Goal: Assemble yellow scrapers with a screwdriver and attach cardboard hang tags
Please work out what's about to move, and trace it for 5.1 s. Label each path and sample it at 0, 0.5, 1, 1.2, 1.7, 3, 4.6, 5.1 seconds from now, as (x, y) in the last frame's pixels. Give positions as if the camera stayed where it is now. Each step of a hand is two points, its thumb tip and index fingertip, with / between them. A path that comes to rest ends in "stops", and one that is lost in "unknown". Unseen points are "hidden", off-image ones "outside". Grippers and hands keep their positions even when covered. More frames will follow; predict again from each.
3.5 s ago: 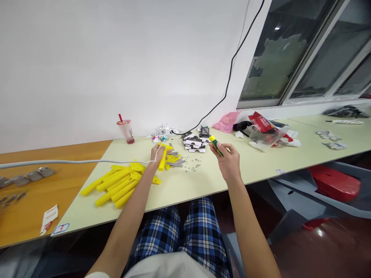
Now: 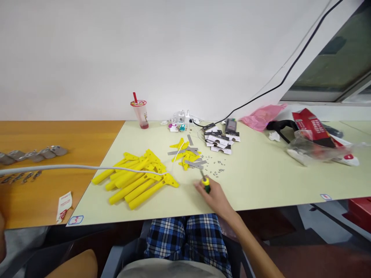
yellow and green screwdriver: (205, 182) (161, 165) (146, 154) (152, 157) (225, 164) (221, 141) hidden hidden
yellow scraper: hidden hidden (135, 164) (133, 166) (129, 190) (187, 144) (190, 153) (192, 180)
clear plastic bag: (318, 150) (318, 150) (318, 150) (318, 150) (318, 150) (318, 150) (318, 150) (297, 171)
right hand: (194, 183)/(202, 188) (156, 171)/(155, 163) (139, 163)/(144, 155) (149, 162)/(150, 157) (214, 165)/(215, 167) (211, 140)/(216, 145) unknown

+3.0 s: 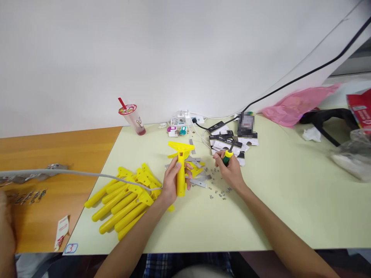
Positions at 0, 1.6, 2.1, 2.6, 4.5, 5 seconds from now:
yellow and green screwdriver: (228, 154) hidden hidden outside hidden hidden
yellow scraper: (181, 164) (185, 177) (183, 224) (166, 277) (101, 267) (159, 243)
clear plastic bag: (354, 158) (354, 158) (306, 228) outside outside (349, 216)
left hand: (182, 162)/(185, 157) (189, 169)/(191, 164) (202, 215)/(203, 215) outside/(186, 245) outside (176, 233)/(186, 219)

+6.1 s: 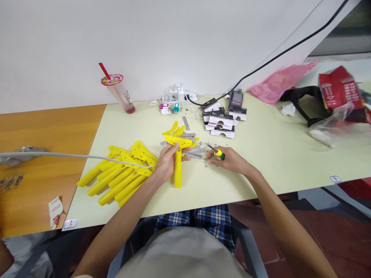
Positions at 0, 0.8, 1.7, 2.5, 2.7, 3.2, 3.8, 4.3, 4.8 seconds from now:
yellow and green screwdriver: (218, 153) (195, 148) (222, 109) (201, 133) (200, 133) (200, 133) (190, 148) (187, 148) (200, 135)
yellow scraper: (179, 158) (172, 158) (176, 159) (178, 165) (178, 166) (169, 157) (163, 153) stops
metal scraper blade: hidden hidden (194, 113) (180, 140) (179, 140) (168, 134) (158, 130) stops
left hand: (181, 142)/(183, 143) (170, 140)/(172, 141) (181, 142)/(183, 143) (190, 144)/(188, 149) (189, 144)/(187, 151) (172, 135)/(171, 142) (163, 132)/(162, 135) stops
right hand: (208, 161)/(214, 161) (189, 157)/(191, 154) (195, 115)/(216, 118) (184, 142)/(199, 141) (184, 142)/(199, 142) (189, 136)/(195, 139) (182, 151)/(180, 148) (183, 151)/(178, 148) (188, 136)/(192, 141)

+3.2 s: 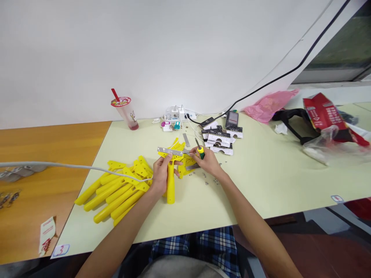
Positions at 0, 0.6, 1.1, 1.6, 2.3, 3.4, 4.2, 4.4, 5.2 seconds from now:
yellow and green screwdriver: (201, 151) (191, 164) (188, 165) (201, 153) (209, 152) (196, 156) (206, 149) (201, 152) (199, 154)
yellow scraper: (171, 174) (164, 170) (164, 170) (163, 170) (172, 177) (172, 179) (174, 180) (174, 181) (177, 181)
metal scraper blade: (170, 151) (161, 147) (160, 147) (160, 147) (178, 156) (179, 157) (183, 161) (182, 163) hidden
yellow scraper clamp plate: hidden hidden hidden (185, 152) (200, 148) (188, 162) (184, 153) (181, 157) (178, 159)
left hand: (175, 152)/(172, 159) (165, 149)/(164, 152) (165, 149)/(163, 152) (165, 148)/(163, 151) (184, 158)/(180, 161) (183, 158)/(179, 161) (188, 162)/(183, 165) (188, 162)/(184, 164) (187, 160)/(186, 161)
right hand: (190, 153)/(196, 156) (183, 168)/(181, 164) (184, 167)/(179, 165) (189, 153)/(193, 158) (200, 145)/(205, 150) (195, 157)/(190, 155) (189, 154)/(203, 158) (187, 157)/(199, 160) (185, 159)/(198, 161)

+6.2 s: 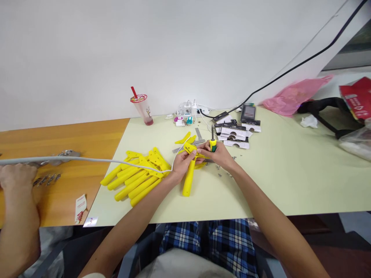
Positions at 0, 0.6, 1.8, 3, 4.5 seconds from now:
yellow and green screwdriver: (213, 144) (213, 143) (216, 142) (220, 143) (223, 142)
right hand: (198, 150)/(212, 151) (198, 151)/(212, 151) (199, 151)/(214, 149) (207, 147)/(216, 149) (202, 148)/(217, 148)

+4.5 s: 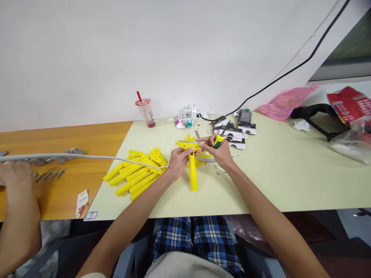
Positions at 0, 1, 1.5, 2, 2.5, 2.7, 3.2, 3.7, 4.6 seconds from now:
yellow and green screwdriver: (219, 140) (218, 138) (226, 136) (239, 136) (246, 139) (246, 136) (230, 133) (223, 142) (226, 134)
yellow scraper: (192, 163) (193, 161) (188, 161) (189, 160) (194, 168) (195, 167) (195, 163) (196, 167) (200, 165)
metal scraper blade: (188, 142) (189, 141) (188, 140) (188, 140) (196, 147) (198, 146) (198, 148) (199, 148) (200, 145)
yellow scraper clamp plate: (189, 146) (189, 145) (188, 144) (188, 144) (196, 150) (197, 150) (197, 151) (198, 152) (200, 148)
left hand: (196, 147)/(195, 147) (196, 145)/(197, 151) (192, 145)/(193, 151) (191, 143)/(193, 152) (200, 150)/(201, 157) (202, 150)/(201, 160) (198, 151)/(198, 162) (200, 152)/(199, 163) (205, 149)/(203, 158)
right hand: (200, 144)/(214, 146) (200, 144)/(213, 144) (214, 131)/(216, 137) (231, 135)/(235, 137) (240, 140)/(241, 142) (245, 139)/(242, 138) (230, 130)/(233, 124) (223, 139)/(225, 130) (228, 128)/(232, 124)

